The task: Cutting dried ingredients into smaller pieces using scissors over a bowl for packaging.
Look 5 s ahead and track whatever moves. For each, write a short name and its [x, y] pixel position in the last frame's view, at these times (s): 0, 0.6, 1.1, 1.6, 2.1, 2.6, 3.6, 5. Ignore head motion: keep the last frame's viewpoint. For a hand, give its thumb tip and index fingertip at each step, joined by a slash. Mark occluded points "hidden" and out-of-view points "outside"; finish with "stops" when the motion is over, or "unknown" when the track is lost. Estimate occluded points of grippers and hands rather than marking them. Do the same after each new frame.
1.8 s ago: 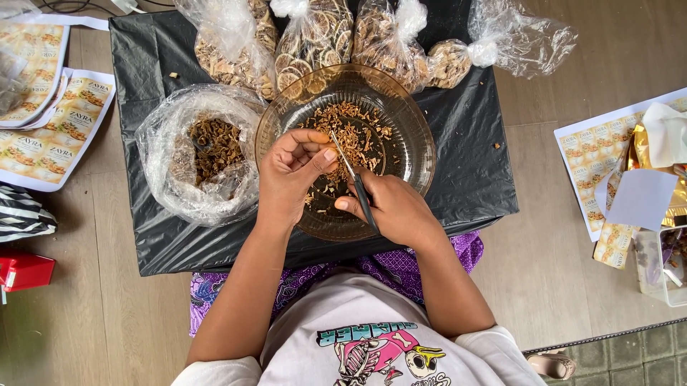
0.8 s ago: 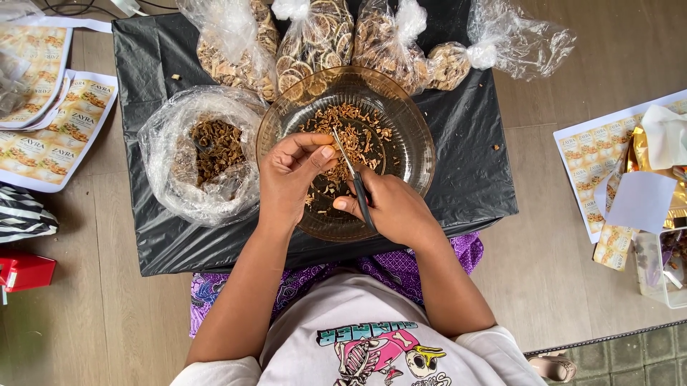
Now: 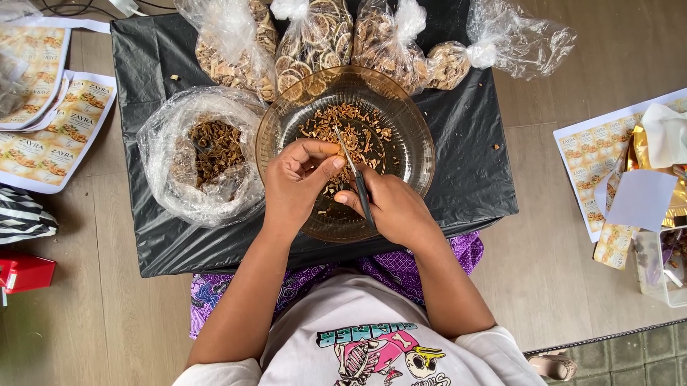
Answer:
right hand: [344, 195]/[357, 180] [337, 203]/[356, 177] [341, 202]/[356, 183] [342, 197]/[355, 190] [340, 200]/[356, 185] [341, 203]/[357, 189] [343, 199]/[356, 183] [345, 193]/[360, 196]

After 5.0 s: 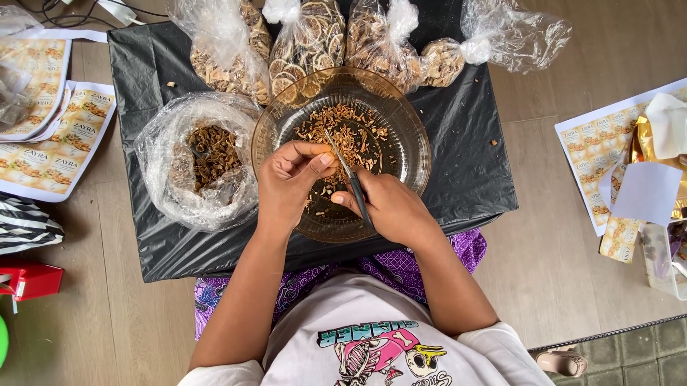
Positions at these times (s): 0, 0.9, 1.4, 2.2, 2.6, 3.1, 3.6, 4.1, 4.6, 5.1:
black-handled scissors: [351, 177] [350, 179] [350, 181] [349, 179] [349, 182] [349, 182] [350, 185] [350, 183] [348, 186] [384, 157]
left hand: [328, 156]/[326, 150] [328, 155]/[325, 149] [329, 156]/[324, 151] [329, 159]/[324, 152] [329, 159]/[322, 153] [327, 157]/[321, 151] [325, 157]/[314, 152] [328, 153]/[315, 128] [322, 161]/[327, 134] [311, 146]/[320, 113]
right hand: [340, 194]/[356, 197] [339, 200]/[353, 187] [332, 210]/[351, 181] [336, 204]/[353, 178] [332, 210]/[347, 184] [338, 202]/[353, 200] [334, 209]/[350, 202] [338, 204]/[352, 204] [337, 210]/[351, 205] [353, 176]/[360, 165]

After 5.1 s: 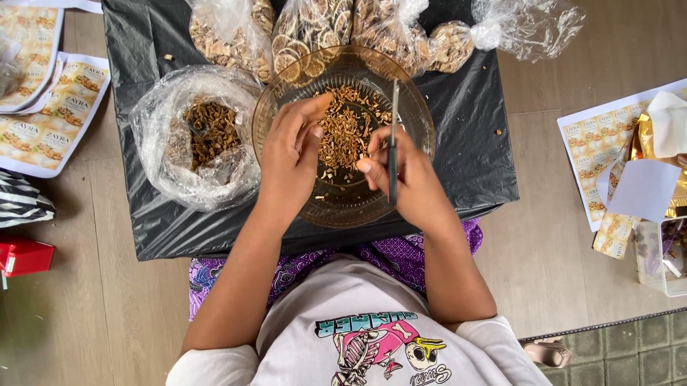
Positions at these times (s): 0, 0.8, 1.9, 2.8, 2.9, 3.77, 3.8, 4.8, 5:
black-handled scissors: [393, 143] [381, 140] [377, 142] [352, 160] stops
small dried brown piece: hidden hidden [308, 122] [332, 127] stops
left hand: [318, 129]/[329, 94] [281, 119]/[304, 107] [302, 130]/[314, 114] [331, 135]/[305, 75] [332, 137]/[305, 76] [333, 137]/[307, 78] [333, 136]/[307, 79] [331, 128]/[306, 81] [330, 128]/[303, 81]
right hand: [360, 161]/[367, 151] [359, 154]/[382, 141] [360, 157]/[384, 139] [330, 190]/[359, 151] [330, 191]/[359, 153] [330, 195]/[363, 184] [330, 194]/[364, 185] [338, 190]/[358, 182] [343, 181]/[359, 183]

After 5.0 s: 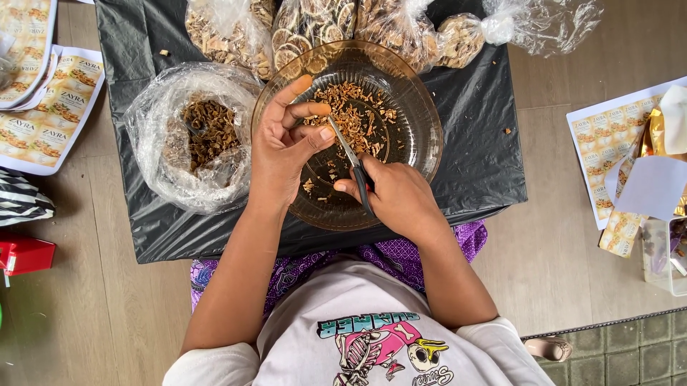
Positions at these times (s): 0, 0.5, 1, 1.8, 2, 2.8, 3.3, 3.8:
small dried brown piece: hidden hidden hidden hidden hidden [334, 128] [340, 140] [338, 141]
left hand: [331, 130]/[303, 81] [330, 127]/[303, 83] [331, 127]/[308, 83] [301, 121]/[305, 98] [280, 147]/[287, 141] [327, 129]/[328, 124] [335, 143]/[335, 140] [332, 145]/[335, 144]
right hand: [344, 183]/[361, 184] [342, 183]/[362, 183] [341, 189]/[361, 184] [343, 177]/[360, 172] [342, 175]/[359, 172] [338, 185]/[359, 173] [341, 187]/[362, 172] [339, 191]/[362, 167]

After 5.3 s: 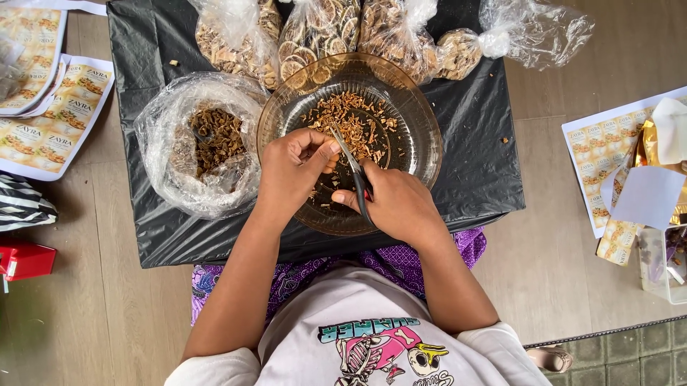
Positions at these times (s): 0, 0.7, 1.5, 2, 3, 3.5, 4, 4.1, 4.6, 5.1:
small dried brown piece: hidden hidden hidden hidden hidden hidden hidden hidden [293, 135] [335, 138]
left hand: [332, 146]/[336, 148] [334, 150]/[338, 150] [329, 143]/[335, 146] [328, 140]/[333, 145] [328, 141]/[329, 134] [213, 129]/[218, 120] [219, 142]/[227, 137] [213, 139]/[218, 134] [286, 136]/[286, 124] [326, 141]/[322, 132]
right hand: [341, 196]/[364, 171] [343, 191]/[364, 175] [341, 192]/[363, 181] [342, 189]/[363, 186] [335, 192]/[362, 170] [337, 183]/[360, 173] stops

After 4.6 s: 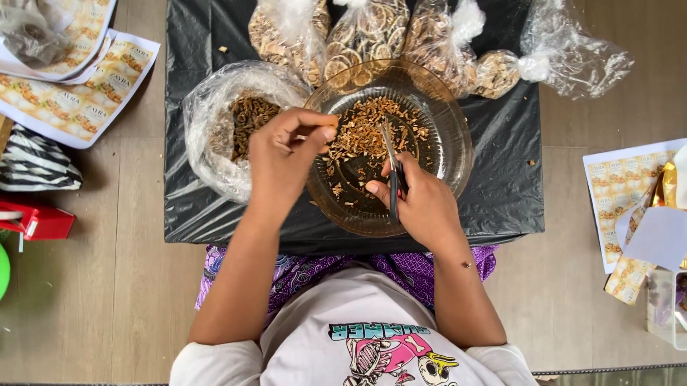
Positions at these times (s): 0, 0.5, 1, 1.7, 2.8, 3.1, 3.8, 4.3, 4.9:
small dried brown piece: [336, 129] [374, 138] [379, 144] stops
left hand: [329, 129]/[332, 118] [366, 139]/[362, 130] [374, 148]/[369, 141] stops
right hand: [372, 184]/[388, 177] [369, 188]/[390, 176] [374, 188]/[392, 182] [371, 198]/[390, 183] [375, 195]/[392, 197] [373, 200]/[390, 194] [375, 192]/[393, 199] [376, 188]/[394, 198] [374, 186]/[391, 181]

